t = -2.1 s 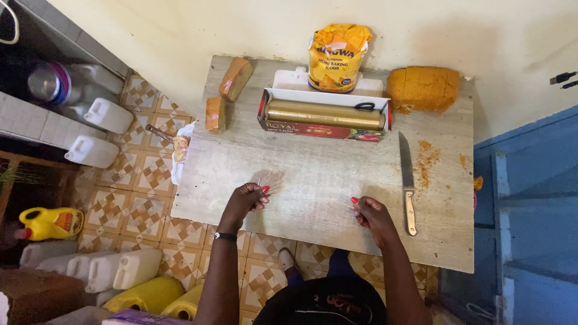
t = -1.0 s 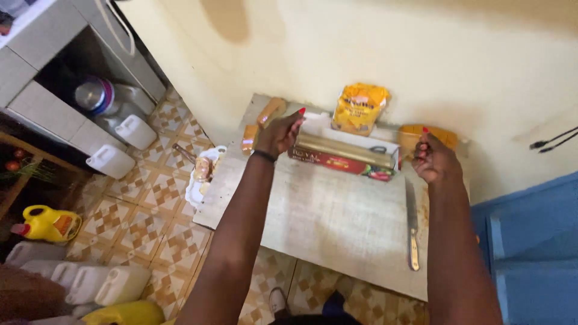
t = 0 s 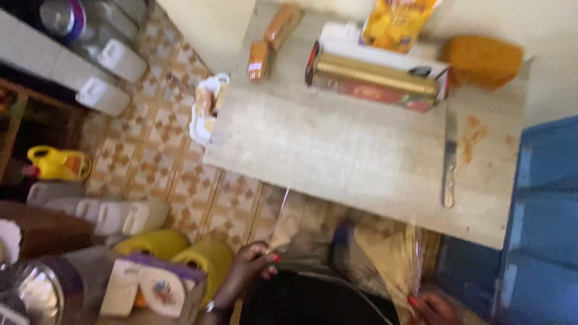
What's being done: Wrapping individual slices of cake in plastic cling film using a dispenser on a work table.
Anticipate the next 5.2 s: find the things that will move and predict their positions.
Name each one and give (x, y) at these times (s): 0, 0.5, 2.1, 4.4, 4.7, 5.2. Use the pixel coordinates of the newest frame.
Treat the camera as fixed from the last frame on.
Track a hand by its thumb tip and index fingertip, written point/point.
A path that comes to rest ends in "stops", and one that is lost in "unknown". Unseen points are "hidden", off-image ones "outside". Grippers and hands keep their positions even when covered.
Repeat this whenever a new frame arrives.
clear cling film sheet: (352, 221) (347, 190) (346, 220) (336, 157) stops
left hand: (276, 255)/(271, 259) (292, 225)/(286, 229) (272, 272)/(270, 276) (503, 85)/(541, 37) (501, 82)/(541, 37) (509, 79)/(546, 35)
right hand: (410, 297)/(414, 313) (374, 251)/(375, 259) (388, 314)/(388, 320) unknown

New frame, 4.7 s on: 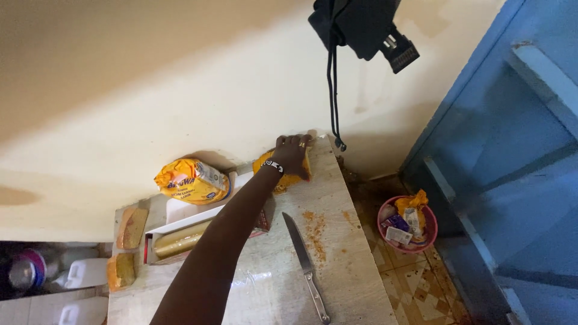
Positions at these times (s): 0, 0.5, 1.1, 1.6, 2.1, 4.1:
large kitchen knife: (305, 266) (305, 266) (312, 268) (281, 228) (284, 199) (296, 196)
left hand: (309, 180)/(309, 136) (307, 178)/(307, 137) (288, 178)/(275, 143) outside outside unknown

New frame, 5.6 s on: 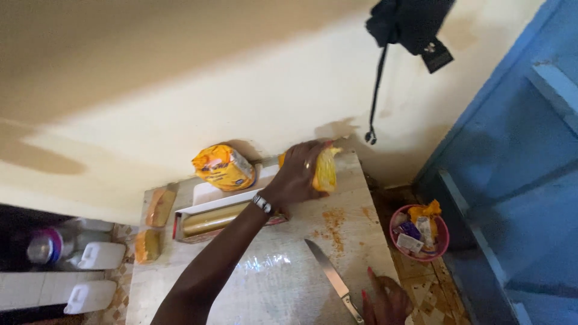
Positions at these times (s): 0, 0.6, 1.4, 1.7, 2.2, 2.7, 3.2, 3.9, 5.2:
clear cling film sheet: (266, 289) (266, 289) (266, 289) (266, 289) (266, 289) (266, 289) (247, 288) (232, 318) (223, 286)
yellow cake slice: (324, 171) (205, 294) outside (232, 322) (242, 317) stops
left hand: (327, 197)/(327, 145) (226, 322)/(172, 278) outside (240, 323)/outside (249, 324)/outside outside outside outside (192, 317)/(202, 305)
right hand: (364, 292)/(370, 271) (283, 298)/(278, 282) (309, 309)/(303, 299) (305, 320)/(297, 309) outside/(293, 319) outside outside outside (260, 298)/(255, 291)

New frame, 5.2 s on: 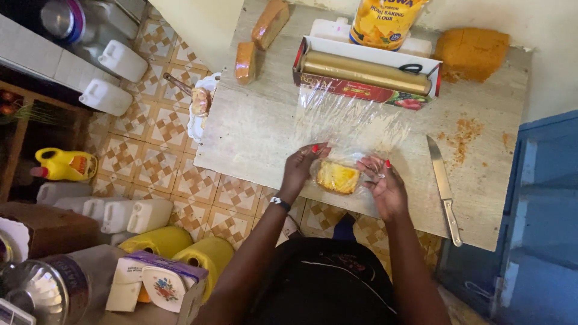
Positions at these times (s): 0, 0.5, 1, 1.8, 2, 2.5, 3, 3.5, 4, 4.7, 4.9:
clear cling film sheet: (350, 137) (342, 160) (350, 144) (351, 147) (349, 148) (349, 150) (349, 152) (346, 154) (348, 156) stops
yellow cake slice: (338, 176) (338, 176) (335, 174) (331, 184) (330, 186) stops
left hand: (315, 151)/(323, 145) (280, 252)/(281, 254) (289, 226)/(287, 225) (289, 223)/(287, 225) (288, 223)/(286, 225) (288, 224)/(289, 225) (287, 222)/(287, 225) (286, 227)/(283, 230) stops
right hand: (390, 164)/(374, 157) (362, 266)/(363, 272) (352, 180)/(346, 173) (331, 177)/(323, 169) (331, 179)/(322, 171) (330, 181)/(322, 173) (331, 181)/(322, 172) (358, 193)/(350, 178) (351, 226)/(366, 208) (350, 237)/(351, 235) (351, 242)/(352, 237)

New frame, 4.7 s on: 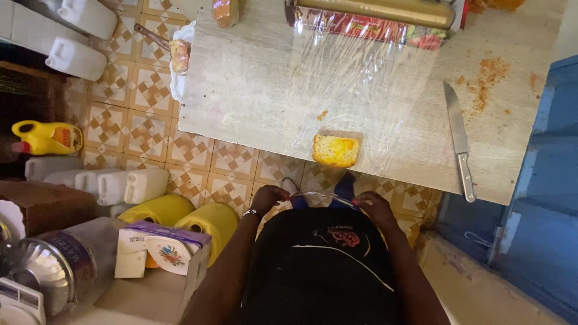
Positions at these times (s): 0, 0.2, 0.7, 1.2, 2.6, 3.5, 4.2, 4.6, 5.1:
clear cling film sheet: (348, 113) (348, 114) (351, 129) (351, 97) (351, 98) stops
left hand: (285, 194)/(287, 193) (284, 195)/(287, 193) (269, 217)/(275, 219) (282, 137)/(291, 131) (298, 127)/(306, 128) (342, 178)/(354, 132) (337, 165)/(347, 142) (332, 172)/(339, 136) (332, 179)/(334, 128)
right hand: (354, 200)/(355, 197) (355, 205)/(356, 199) (363, 231)/(360, 229) (406, 155)/(399, 154) (382, 137)/(376, 141) (390, 139)/(383, 142) (332, 178)/(351, 140) (331, 179)/(351, 143) (333, 179)/(354, 133)

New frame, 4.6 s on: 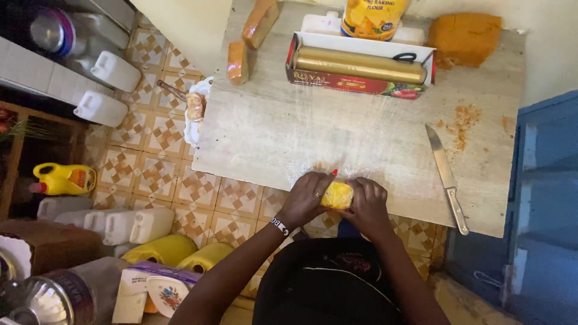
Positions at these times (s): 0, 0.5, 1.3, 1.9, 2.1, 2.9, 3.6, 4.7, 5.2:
clear cling film sheet: (345, 143) (343, 143) (340, 143) (341, 142) (342, 140) (342, 138) (334, 139) (338, 142) (350, 155)
yellow cake slice: (337, 195) (336, 194) (335, 193) (334, 191) (336, 188) (334, 174) (334, 172) (351, 172) (350, 174)
left hand: (333, 207)/(337, 174) (333, 213)/(332, 167) (328, 216)/(330, 166) (328, 213)/(321, 159) (331, 210)/(321, 151) (333, 185)/(308, 154) (308, 173)/(306, 164) (352, 187)/(352, 168) (350, 188)/(352, 171)
right hand: (332, 213)/(349, 180) (333, 214)/(351, 171) (355, 186)/(351, 181) (350, 205)/(352, 181) (347, 207)/(353, 176) (347, 179)/(358, 173) (344, 180)/(358, 174) (344, 183)/(357, 175) (391, 179)/(385, 176)

